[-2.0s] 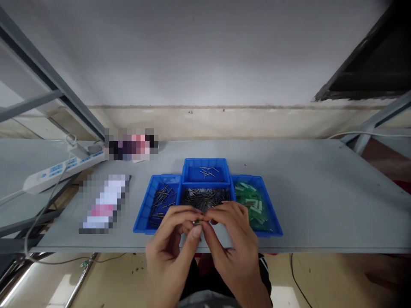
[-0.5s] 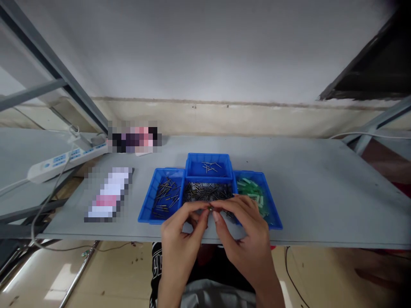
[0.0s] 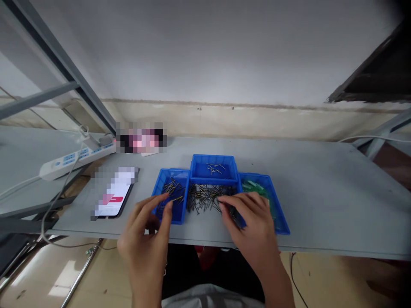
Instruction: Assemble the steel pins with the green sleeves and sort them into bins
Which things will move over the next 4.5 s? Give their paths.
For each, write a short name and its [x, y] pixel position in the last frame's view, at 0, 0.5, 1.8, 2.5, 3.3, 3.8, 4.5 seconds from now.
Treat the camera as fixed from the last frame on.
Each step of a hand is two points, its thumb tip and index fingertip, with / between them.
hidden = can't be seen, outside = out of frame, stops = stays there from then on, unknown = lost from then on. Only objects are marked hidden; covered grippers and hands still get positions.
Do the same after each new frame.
steel pin: hidden hidden [221, 214] [217, 215] [220, 207] [216, 207] hidden
left hand: [170, 203]/[168, 198] [171, 203]/[169, 201] [214, 219]/[225, 215] [211, 216]/[216, 218] [213, 209]/[216, 206] [212, 211]/[216, 210] [161, 202]/[158, 196]
right hand: [225, 203]/[219, 201] [201, 204]/[196, 205] [230, 218]/[225, 221] [222, 217]/[218, 214] [226, 209]/[221, 209] [222, 210]/[217, 206] [200, 209]/[198, 211]

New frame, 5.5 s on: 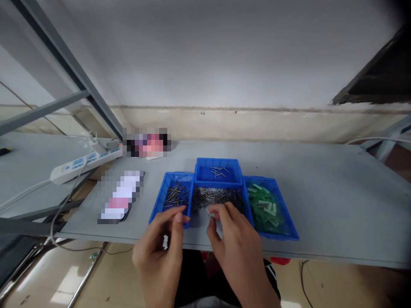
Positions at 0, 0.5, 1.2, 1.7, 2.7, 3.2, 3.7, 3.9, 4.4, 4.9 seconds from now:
steel pin: [209, 213] [238, 224] [227, 219] [232, 217] hidden hidden hidden hidden hidden hidden
steel pin: hidden hidden hidden hidden hidden hidden [227, 220] [231, 219] [225, 215] [220, 214]
left hand: [180, 215]/[182, 211] [229, 228]/[242, 225] [222, 219]/[230, 221] [224, 216]/[232, 219] [179, 210]/[171, 210] [181, 210]/[181, 211] [221, 222]/[232, 221] [225, 221]/[234, 214] [219, 218]/[225, 219] [215, 218]/[216, 219]
right hand: [217, 222]/[210, 218] [249, 230]/[246, 232] [234, 219]/[227, 214] [233, 218]/[229, 215] [209, 211]/[202, 211] [205, 205]/[200, 208] [235, 225]/[231, 226] [236, 221]/[232, 221] [231, 219]/[226, 216] [227, 221]/[222, 216]

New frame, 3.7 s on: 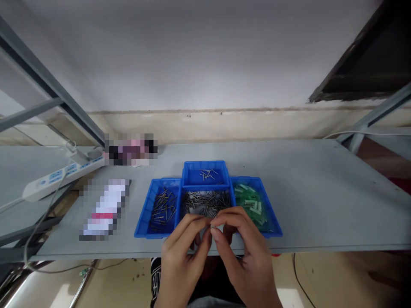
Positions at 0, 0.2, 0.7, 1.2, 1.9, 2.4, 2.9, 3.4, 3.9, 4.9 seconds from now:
steel pin: [211, 226] [215, 225] [209, 220] [205, 220] [209, 220] [210, 186] hidden hidden hidden hidden
steel pin: hidden hidden hidden hidden hidden hidden hidden [196, 204] [209, 225] [209, 222]
left hand: [206, 229]/[217, 227] [210, 227]/[218, 219] [205, 224]/[210, 225] [201, 225]/[201, 226] [203, 225]/[206, 222] [179, 218]/[173, 202] [157, 219]/[163, 216] [159, 220]/[166, 217] [207, 227]/[211, 219] [205, 223]/[209, 222]
right hand: [218, 231]/[214, 232] [220, 227]/[215, 227] [215, 224]/[210, 222] [212, 227]/[206, 223] [222, 225]/[216, 222] [214, 189]/[211, 190] [196, 210]/[194, 211] [199, 205]/[197, 209] [216, 222]/[204, 231] [215, 221]/[205, 218]

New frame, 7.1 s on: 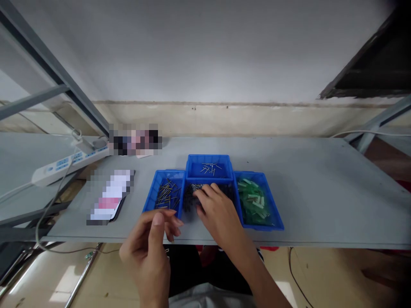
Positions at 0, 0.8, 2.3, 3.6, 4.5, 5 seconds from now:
steel pin: hidden hidden [210, 210] [209, 208] [210, 209] [164, 198]
left hand: [160, 212]/[171, 215] [161, 211]/[171, 214] [207, 212]/[216, 211] [207, 211]/[218, 205] [206, 211]/[215, 210] [169, 206]/[165, 199]
right hand: [201, 203]/[193, 199] [194, 205]/[190, 205] [213, 213]/[208, 207] [211, 212]/[206, 204] stops

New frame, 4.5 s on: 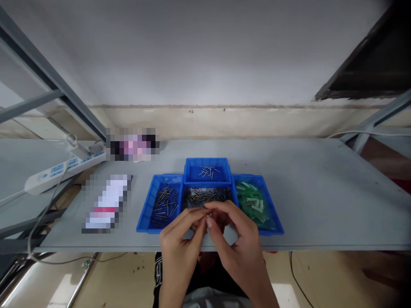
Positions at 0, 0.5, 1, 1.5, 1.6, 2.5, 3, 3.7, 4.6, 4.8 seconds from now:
steel pin: [209, 215] [161, 204] hidden hidden hidden hidden hidden hidden hidden hidden
steel pin: hidden hidden hidden hidden [192, 201] [211, 215] [214, 215] [160, 199] hidden hidden
left hand: [204, 216]/[214, 216] [166, 212]/[162, 205] [140, 215]/[144, 209] [152, 212]/[157, 210] [161, 213]/[167, 211] [207, 217]/[209, 218] [209, 217]/[217, 214] [158, 207]/[158, 204] [214, 221]/[225, 221] [212, 215]/[217, 216]
right hand: [210, 217]/[205, 209] [212, 216]/[203, 208] [194, 210]/[190, 206] [194, 202]/[188, 204] [198, 204]/[192, 203] [218, 208]/[205, 209] [219, 212]/[208, 207] [194, 204]/[192, 202] [225, 219]/[223, 220] [220, 215]/[217, 212]

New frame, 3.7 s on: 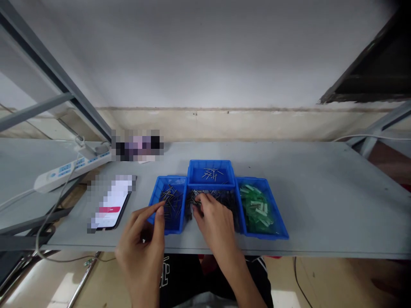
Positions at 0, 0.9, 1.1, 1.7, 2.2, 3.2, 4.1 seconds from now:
steel pin: hidden hidden hidden hidden hidden [207, 206] [215, 221]
left hand: [163, 208]/[163, 205] [218, 224]/[229, 225] [216, 218]/[221, 219] [176, 213]/[178, 213] [175, 215]/[181, 218] [187, 218]/[192, 219] [210, 223]/[219, 219]
right hand: [198, 206]/[196, 204] [230, 222]/[227, 224] [224, 218]/[222, 215] [217, 174]/[214, 170] [209, 203]/[208, 207] [218, 209]/[215, 214] [220, 224]/[213, 216]

